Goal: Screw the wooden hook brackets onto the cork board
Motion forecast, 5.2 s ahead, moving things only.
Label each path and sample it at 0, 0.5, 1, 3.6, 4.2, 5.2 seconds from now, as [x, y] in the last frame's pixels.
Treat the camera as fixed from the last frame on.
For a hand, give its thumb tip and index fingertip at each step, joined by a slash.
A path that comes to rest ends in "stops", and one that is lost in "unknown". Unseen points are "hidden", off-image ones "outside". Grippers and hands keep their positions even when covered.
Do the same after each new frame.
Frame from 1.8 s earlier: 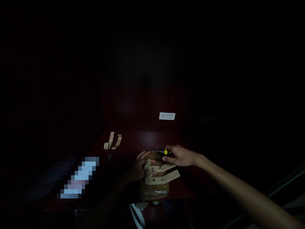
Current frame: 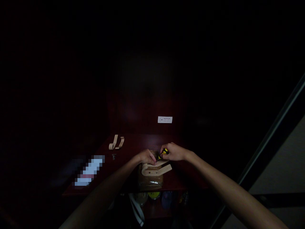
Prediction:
right hand: [164, 156]/[161, 155] [162, 157]/[159, 155] [160, 157]/[156, 155] [157, 155]/[156, 150] [156, 154]/[159, 153] [158, 155]/[156, 151]

